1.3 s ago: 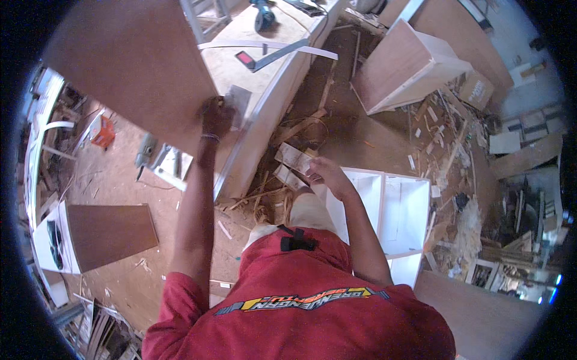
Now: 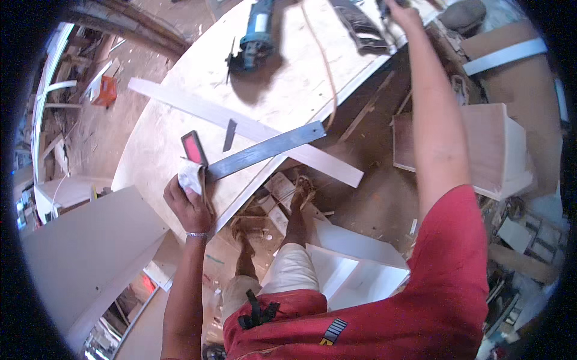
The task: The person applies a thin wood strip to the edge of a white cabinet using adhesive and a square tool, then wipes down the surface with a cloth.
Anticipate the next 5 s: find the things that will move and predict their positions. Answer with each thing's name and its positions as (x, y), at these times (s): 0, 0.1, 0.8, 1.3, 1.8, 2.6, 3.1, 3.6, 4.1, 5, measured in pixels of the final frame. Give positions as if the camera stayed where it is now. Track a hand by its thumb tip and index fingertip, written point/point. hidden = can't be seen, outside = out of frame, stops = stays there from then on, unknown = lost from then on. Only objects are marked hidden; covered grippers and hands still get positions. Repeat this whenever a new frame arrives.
black and teal corded trim router: (385, 7) (362, 5) (403, 13) hidden outside hidden outside hidden hidden outside
folded grey-white cloth: (192, 177) (188, 188) (196, 173) (177, 203) (190, 217) stops
left hand: (187, 188)/(177, 177) (187, 195)/(176, 183) (193, 185)/(181, 172) (181, 211)/(168, 196) unknown
right hand: outside/(399, 5) outside outside unknown

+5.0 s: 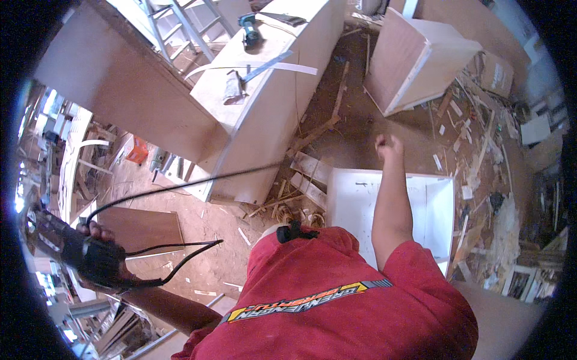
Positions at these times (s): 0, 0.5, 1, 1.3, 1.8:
black and teal corded trim router: (77, 249) (129, 214) (211, 158) (222, 94) (205, 111)
left hand: (80, 282)/(78, 231) (147, 247)/(144, 220) (216, 172)/(218, 169) (232, 97)/(235, 104) (208, 106)/(202, 119)
right hand: (387, 136)/(380, 138) (464, 188)/(461, 190) (487, 209)/(489, 210) (459, 174)/(469, 170) (361, 122)/(361, 129)

